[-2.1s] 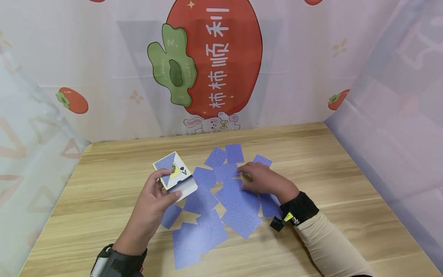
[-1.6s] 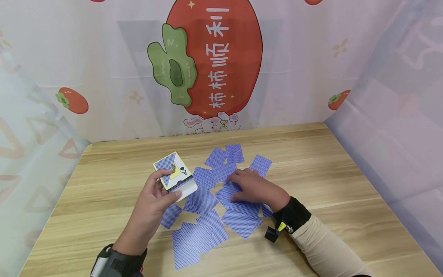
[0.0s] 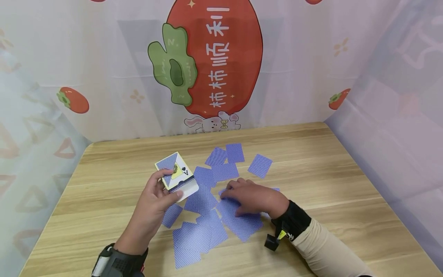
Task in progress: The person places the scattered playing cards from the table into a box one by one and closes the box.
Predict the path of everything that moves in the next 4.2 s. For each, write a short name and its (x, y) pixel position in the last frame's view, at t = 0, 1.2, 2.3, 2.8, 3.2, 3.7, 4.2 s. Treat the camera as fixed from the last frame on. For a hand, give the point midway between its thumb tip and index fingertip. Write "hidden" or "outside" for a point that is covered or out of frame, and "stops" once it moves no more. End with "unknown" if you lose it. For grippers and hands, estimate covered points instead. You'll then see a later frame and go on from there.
playing card box: (175, 173) (175, 174) (175, 173) (176, 174) (181, 174) (186, 177) (192, 181)
blue-backed playing card: (233, 207) (240, 191) (230, 182) (213, 194) (205, 205) (199, 204) (198, 194)
left hand: (173, 183) (173, 183) (173, 183) (174, 183) (179, 187) (182, 188) (189, 192)
right hand: (225, 207) (233, 186) (229, 180) (218, 196) (217, 204) (208, 213) (208, 196)

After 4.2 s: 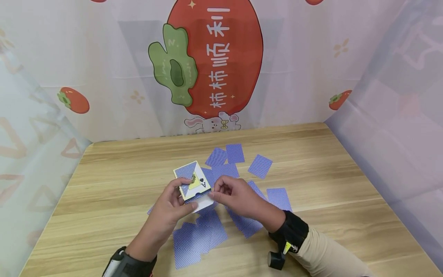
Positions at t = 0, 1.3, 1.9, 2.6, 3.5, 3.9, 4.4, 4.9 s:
blue-backed playing card: (260, 166) (260, 166) (262, 172) (266, 177) (267, 178) stops
right hand: (209, 197) (259, 162) (259, 172) (267, 177) stops

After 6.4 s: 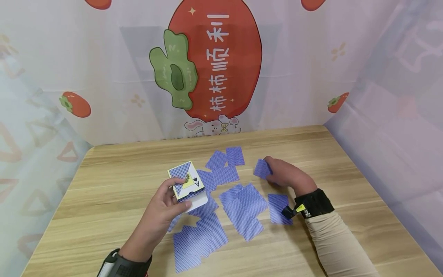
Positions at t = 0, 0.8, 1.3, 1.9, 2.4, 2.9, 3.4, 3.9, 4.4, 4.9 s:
playing card box: (187, 182) (185, 181) (183, 180) (184, 180) (185, 180) (191, 183) (194, 185) (190, 184) (181, 180) (178, 178)
blue-backed playing card: (263, 169) (233, 183) (208, 202) (202, 209) (198, 207) (197, 201) (199, 201) hidden hidden hidden
right hand: (263, 168) (234, 181) (222, 209) (214, 211) (211, 213) (212, 202) (213, 203) (226, 185) (244, 168) (240, 162)

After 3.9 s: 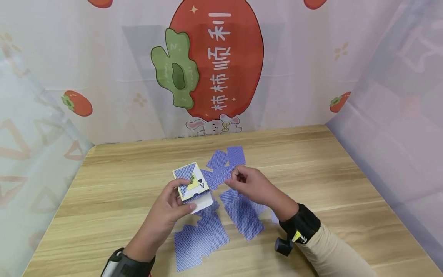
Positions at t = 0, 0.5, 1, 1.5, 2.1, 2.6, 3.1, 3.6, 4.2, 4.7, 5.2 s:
playing card box: (191, 183) (183, 179) (180, 178) (179, 178) (179, 177) (179, 177) (179, 177) (179, 177) (180, 177) (182, 178) (185, 179)
blue-backed playing card: (237, 156) (237, 156) (237, 156) (229, 155) (225, 168) (224, 169) (249, 160) (253, 163) (222, 203) (202, 208) (197, 209)
blue-backed playing card: (218, 161) (218, 161) (218, 161) (216, 160) (214, 173) stops
blue-backed playing card: (224, 175) (224, 175) (224, 175) (224, 175) (229, 188) stops
left hand: (188, 194) (180, 190) (178, 189) (177, 189) (177, 189) (177, 188) (177, 188) (177, 188) (177, 189) (179, 190) (181, 192)
right hand: (227, 184) (245, 168) (241, 162) (227, 160) (217, 170) (219, 171) (250, 158) (253, 161) (227, 205) (213, 211) (207, 213)

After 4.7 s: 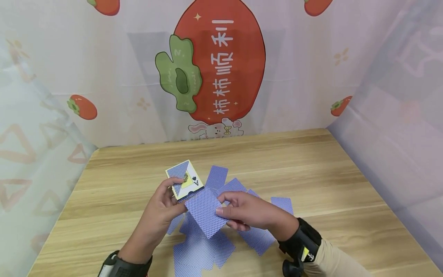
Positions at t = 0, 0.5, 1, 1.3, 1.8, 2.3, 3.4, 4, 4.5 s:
playing card box: (185, 181) (188, 182) (191, 183) (197, 187) (194, 186) (189, 183) (185, 181) stops
blue-backed playing card: (207, 212) (201, 212) (201, 207) (202, 203) hidden hidden hidden hidden hidden
blue-backed playing card: (282, 206) (282, 206) (282, 206) (282, 206) (282, 206) (282, 206) (282, 206) (263, 211) (264, 192)
blue-backed playing card: (234, 189) (234, 189) (234, 189) (234, 189) (234, 189) (234, 189) (234, 189) (229, 189) (223, 184)
left hand: (183, 193) (184, 194) (188, 196) (194, 200) (191, 198) (186, 195) (183, 192) stops
right hand: (215, 214) (210, 215) (209, 208) (213, 200) (219, 196) (245, 169) (291, 201) (254, 215) (257, 193)

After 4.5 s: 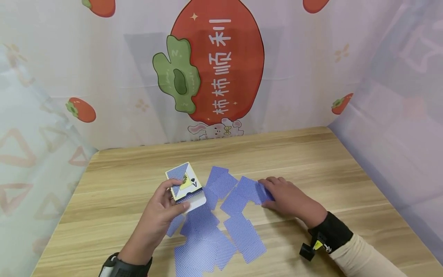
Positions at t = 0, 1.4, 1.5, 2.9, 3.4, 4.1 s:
playing card box: (184, 183) (184, 184) (184, 184) (170, 181) (174, 180) (184, 186)
blue-backed playing card: (264, 193) (271, 198) (270, 195) (165, 220) (161, 219) (169, 205)
left hand: (182, 193) (182, 194) (182, 194) (168, 193) (170, 193) (180, 199)
right hand: (258, 194) (272, 200) (273, 196) (193, 216) (189, 223) (199, 200)

